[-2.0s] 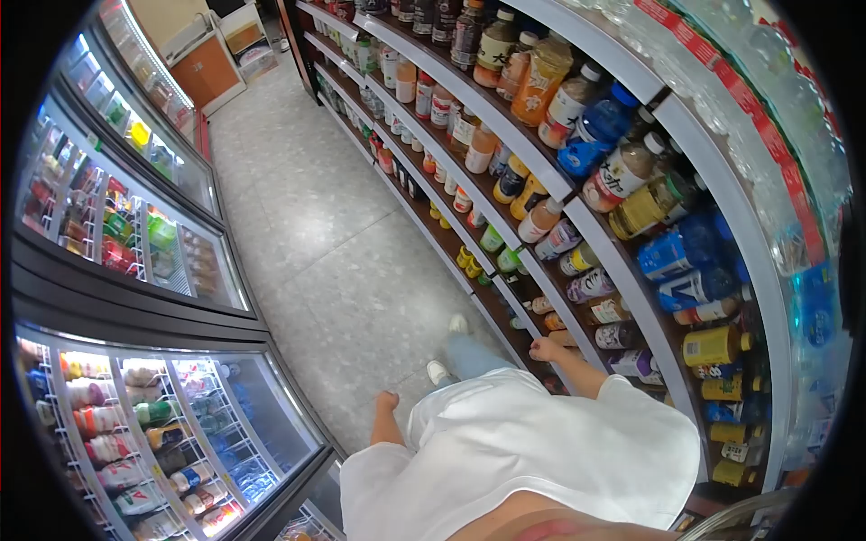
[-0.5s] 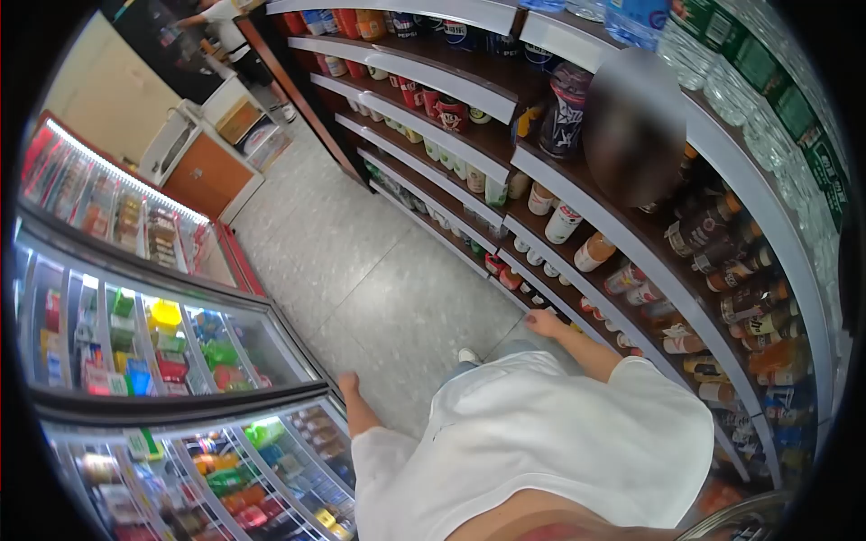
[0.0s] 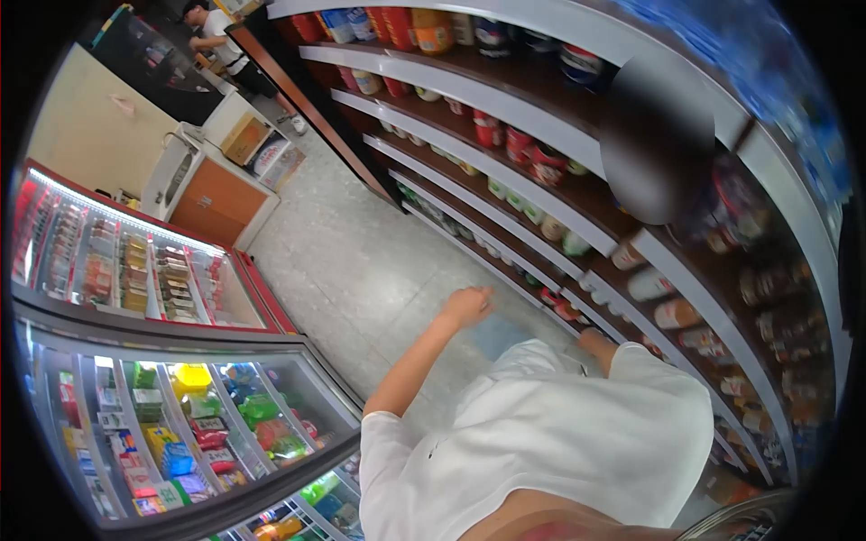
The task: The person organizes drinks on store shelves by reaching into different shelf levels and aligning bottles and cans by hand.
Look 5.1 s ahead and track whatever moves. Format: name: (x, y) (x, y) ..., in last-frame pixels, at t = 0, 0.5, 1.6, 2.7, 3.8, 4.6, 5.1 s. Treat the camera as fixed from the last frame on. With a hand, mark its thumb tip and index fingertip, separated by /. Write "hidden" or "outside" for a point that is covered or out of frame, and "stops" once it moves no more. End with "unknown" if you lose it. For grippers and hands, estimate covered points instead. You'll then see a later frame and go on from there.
left hand: (490, 308)/(489, 294) (321, 295)/(314, 294) (389, 180)/(394, 176) (373, 176)/(379, 172) (370, 171)/(378, 165) (352, 146)/(362, 142) (343, 135)/(353, 130)
right hand: (577, 345)/(578, 339) (420, 239)/(421, 237) (228, 142)/(233, 151) (248, 137)/(253, 134) (213, 139)/(213, 136) (187, 155)/(190, 149) (209, 170)/(220, 170)

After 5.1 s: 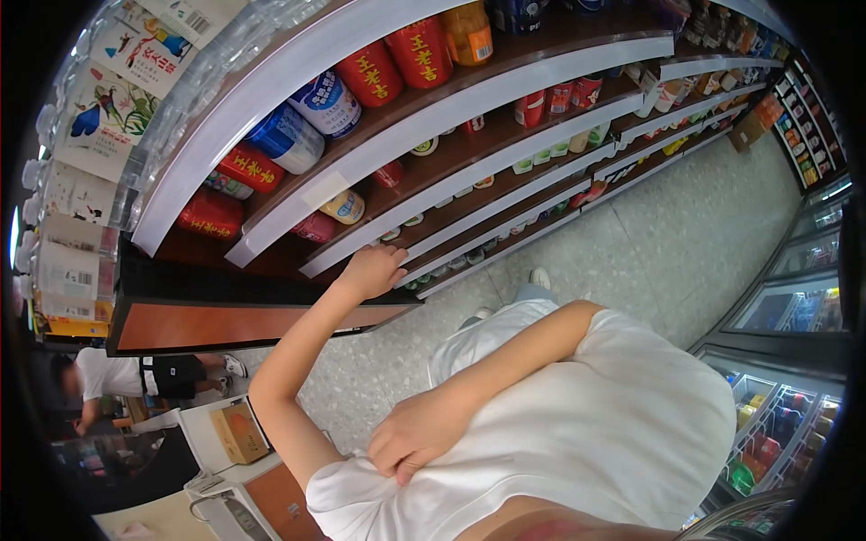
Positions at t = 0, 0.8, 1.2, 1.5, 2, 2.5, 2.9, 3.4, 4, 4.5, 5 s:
pink drink bottle: (314, 227) (314, 227) (314, 227) (314, 227) (314, 227) hidden hidden hidden (299, 247) (301, 245) hidden
left hand: (403, 273)/(403, 256) (491, 289)/(495, 277) (488, 285)/(490, 271) (442, 287)/(438, 272) (432, 246)/(422, 232) (365, 231)/(354, 224) (322, 228)/(283, 238) (323, 224)/(303, 217) (310, 228)/(281, 230) (305, 228)/(282, 230) (313, 220)/(292, 220)
right hand: (409, 487)/(411, 468) outside/(368, 526) outside (451, 417)/(430, 413) (450, 308)/(439, 310) (465, 222)/(455, 224) (408, 211)/(403, 206) (380, 242)/(379, 234) (381, 242)/(382, 236) (406, 233)/(407, 227) (403, 177)/(406, 170)

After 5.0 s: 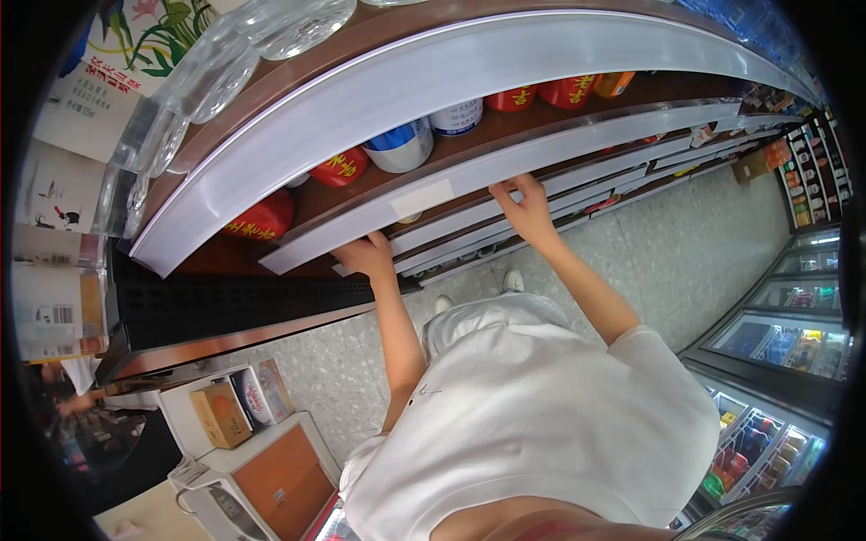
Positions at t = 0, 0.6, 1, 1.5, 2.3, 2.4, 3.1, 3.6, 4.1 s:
red cartoon-print can: hidden hidden hidden hidden (481, 192) (478, 192) (485, 190) (467, 203) (406, 221)
left hand: (365, 215)/(337, 211) (363, 220)/(324, 229) (362, 220)/(324, 230) (375, 231)/(344, 235) (425, 190)/(418, 178) (424, 190)/(418, 178) (431, 192)/(415, 177) (415, 199)/(410, 187) (425, 205)/(399, 193)
right hand: (490, 187)/(492, 179) (468, 192)/(477, 193) (459, 187)/(471, 173) (460, 190)/(471, 168) (463, 207)/(478, 191) (463, 208)/(476, 188) (466, 200)/(480, 189) (453, 224)/(460, 200) (413, 222)/(416, 199)

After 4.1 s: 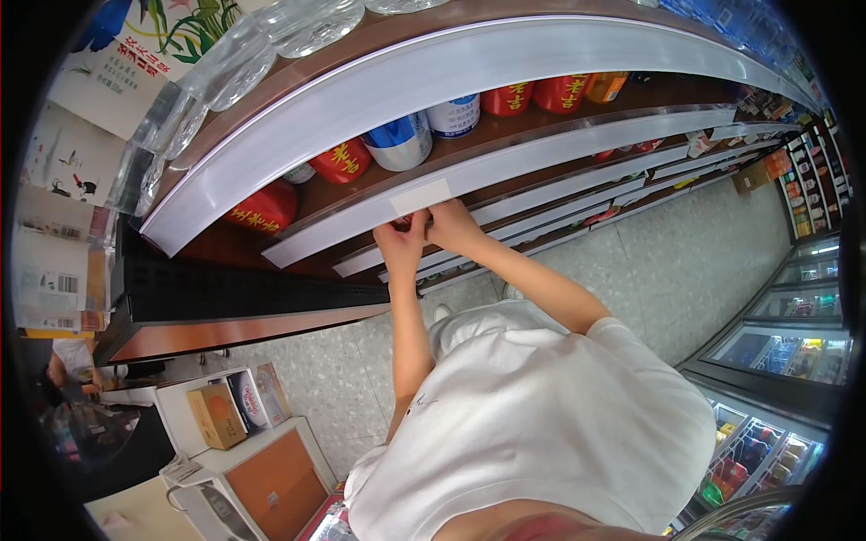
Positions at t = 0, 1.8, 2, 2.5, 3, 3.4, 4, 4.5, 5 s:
left hand: (424, 206)/(400, 195) (421, 199)/(409, 183) (422, 199)/(410, 183) (443, 214)/(418, 206) (464, 196)/(432, 178) (466, 191)/(444, 176) (473, 184)/(454, 167) (470, 183)/(452, 165) (465, 186)/(457, 171)

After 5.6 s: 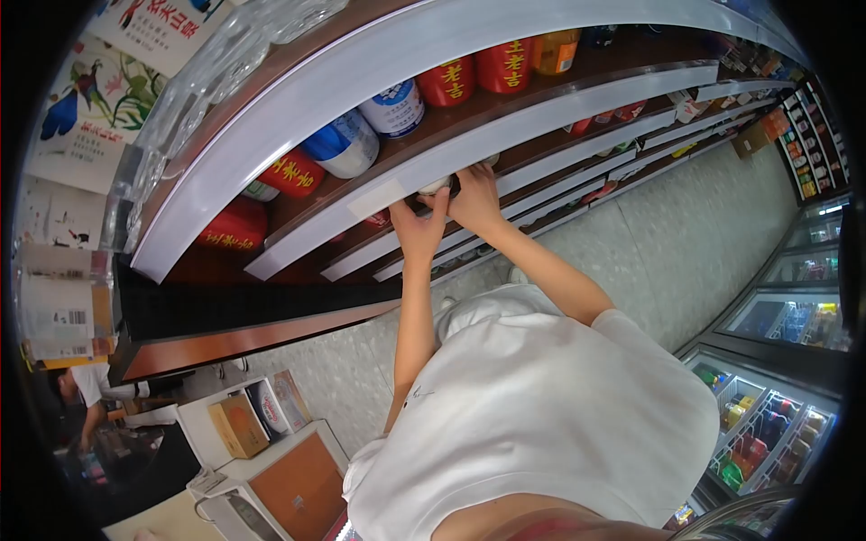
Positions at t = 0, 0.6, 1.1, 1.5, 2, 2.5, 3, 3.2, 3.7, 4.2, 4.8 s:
tall red cola can: hidden hidden hidden hidden hidden (543, 145) (527, 158) (515, 164) hidden hidden hidden
red cola can: (579, 127) (579, 127) (579, 127) (579, 127) (579, 127) hidden hidden hidden hidden hidden (613, 129)
left hand: (438, 191)/(403, 172) (475, 191)/(462, 171) (500, 166)/(479, 141) (501, 161)/(481, 141) (497, 163)/(482, 142) (497, 158)/(475, 140) (479, 163)/(478, 151) (478, 163)/(478, 153) (494, 162)/(481, 152) (481, 168)/(471, 151) (477, 164)/(469, 145)
right hand: (428, 196)/(447, 158) (498, 157)/(501, 146) (492, 132)/(493, 123) (501, 117)/(510, 111) (515, 109)/(525, 103) (525, 148)/(548, 122) (536, 149)/(563, 125) (516, 155)/(543, 121) (463, 160)/(472, 139) (545, 157)/(545, 141) (596, 125)/(608, 112)

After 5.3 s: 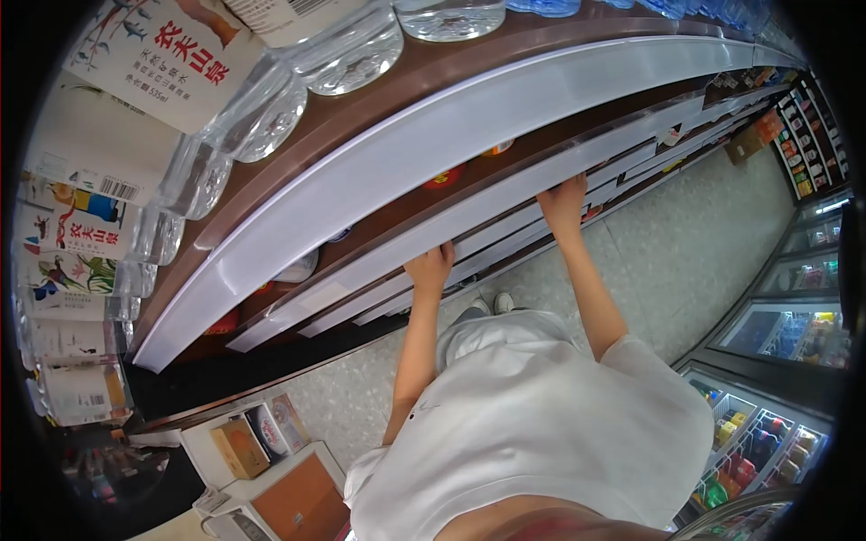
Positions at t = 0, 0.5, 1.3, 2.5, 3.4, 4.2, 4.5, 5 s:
red soda can: hidden hidden hidden hidden (601, 173) (579, 176) (571, 178) (560, 182)
left hand: (442, 235)/(432, 219) (466, 235)/(455, 221) (507, 189)/(504, 180) (476, 203)/(458, 198) (522, 186)/(516, 175) (525, 183)/(517, 173) (524, 182)/(515, 171) (513, 182)/(510, 172)
right hand: (533, 178)/(556, 158) (527, 191)/(542, 176) (537, 200)/(548, 168) (492, 209)/(494, 188) (587, 160)/(598, 156) (567, 159)/(575, 146) (556, 176)/(562, 156) (546, 184)/(548, 161)

